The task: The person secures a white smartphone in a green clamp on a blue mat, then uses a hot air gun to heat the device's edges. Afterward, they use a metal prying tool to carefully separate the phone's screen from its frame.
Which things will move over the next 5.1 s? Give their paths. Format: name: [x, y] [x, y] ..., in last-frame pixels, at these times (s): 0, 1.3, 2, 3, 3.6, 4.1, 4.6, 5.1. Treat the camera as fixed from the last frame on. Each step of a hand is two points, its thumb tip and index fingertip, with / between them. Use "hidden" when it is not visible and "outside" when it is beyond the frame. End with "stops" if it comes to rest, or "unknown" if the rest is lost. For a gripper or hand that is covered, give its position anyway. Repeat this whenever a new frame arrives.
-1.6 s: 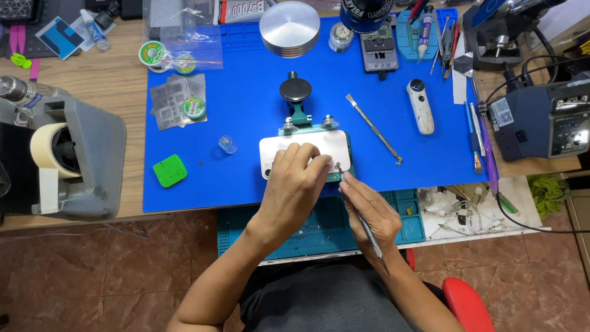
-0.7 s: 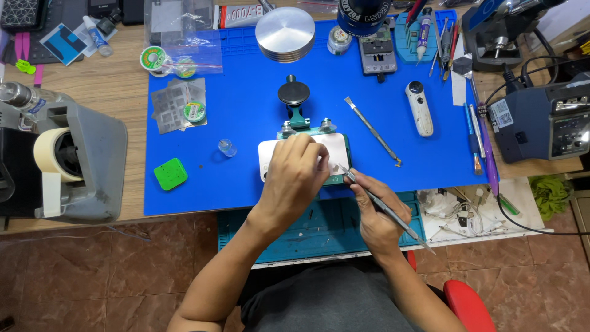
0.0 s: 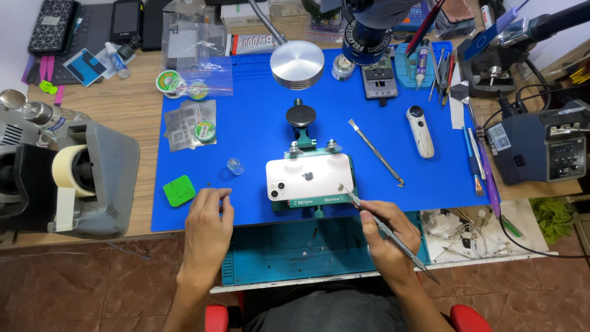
metal prying knife: [389, 234] [362, 246] [360, 248] [387, 234] [377, 236] [380, 238] [377, 237] [383, 235]
left hand: [226, 198]/[229, 191] [336, 205]/[334, 184] [336, 206]/[334, 185] [332, 209]/[332, 186] [334, 211]/[334, 189] [334, 211]/[334, 188] [333, 210]/[333, 188] [334, 204]/[334, 186]
right hand: [365, 211]/[363, 200] [344, 213]/[346, 204] [341, 214]/[343, 206] [358, 209]/[356, 204] [352, 210]/[350, 203] [354, 208]/[353, 201] [352, 209]/[350, 203] [356, 205]/[354, 198]

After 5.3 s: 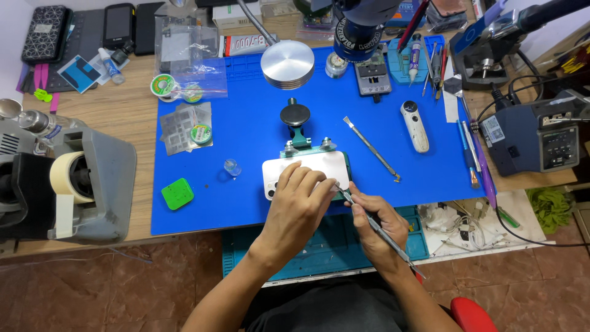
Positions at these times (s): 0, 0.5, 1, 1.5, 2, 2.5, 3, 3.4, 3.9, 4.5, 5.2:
metal prying knife: [381, 231] [387, 229] [389, 225] [395, 223] [407, 232] [397, 222] [404, 194] [402, 186] [400, 178] stops
left hand: [332, 192]/[334, 182] [328, 182]/[329, 186] [331, 181]/[332, 177] [335, 180]/[333, 177] [301, 251]/[305, 253] [296, 241]/[285, 246] [318, 243]/[301, 252] [330, 219]/[325, 208] [324, 225]/[330, 218] [317, 246]/[320, 242] [319, 225]/[323, 215]
right hand: [355, 205]/[352, 198] [356, 206]/[350, 197] [360, 199]/[354, 192] [367, 199]/[361, 192] [377, 213]/[369, 201] [366, 208]/[366, 193] [366, 193]/[360, 187] [361, 188]/[358, 186] [360, 184]/[357, 181] [360, 185]/[356, 185] [360, 183]/[353, 180]

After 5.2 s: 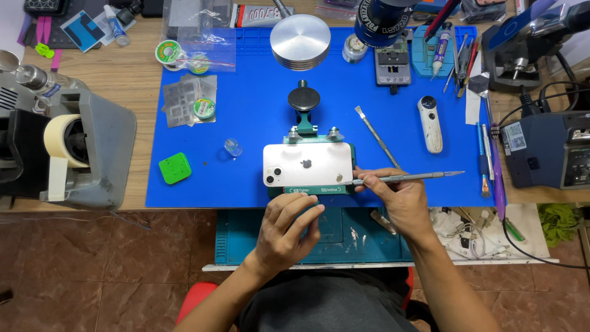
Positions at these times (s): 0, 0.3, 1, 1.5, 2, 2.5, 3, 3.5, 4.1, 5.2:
metal prying knife: [404, 178] [399, 177] [396, 183] [411, 190] [394, 228] [387, 233] [381, 235] [376, 238] stops
left hand: [317, 217]/[322, 207] [328, 192]/[330, 186] [335, 181]/[332, 181] [327, 199]/[323, 201] [323, 220]/[323, 213] [323, 199]/[329, 185] [323, 197]/[330, 183] [324, 198]/[330, 184] [324, 198]/[330, 184] [325, 187]/[329, 181]
right hand: [365, 177]/[358, 174] [365, 167]/[361, 169] [367, 174]/[360, 173] [370, 184]/[366, 175] [354, 202]/[358, 195] [348, 202]/[351, 199] [345, 204]/[349, 201] [344, 205]/[348, 203] [341, 206]/[344, 205] [344, 202]/[348, 198]

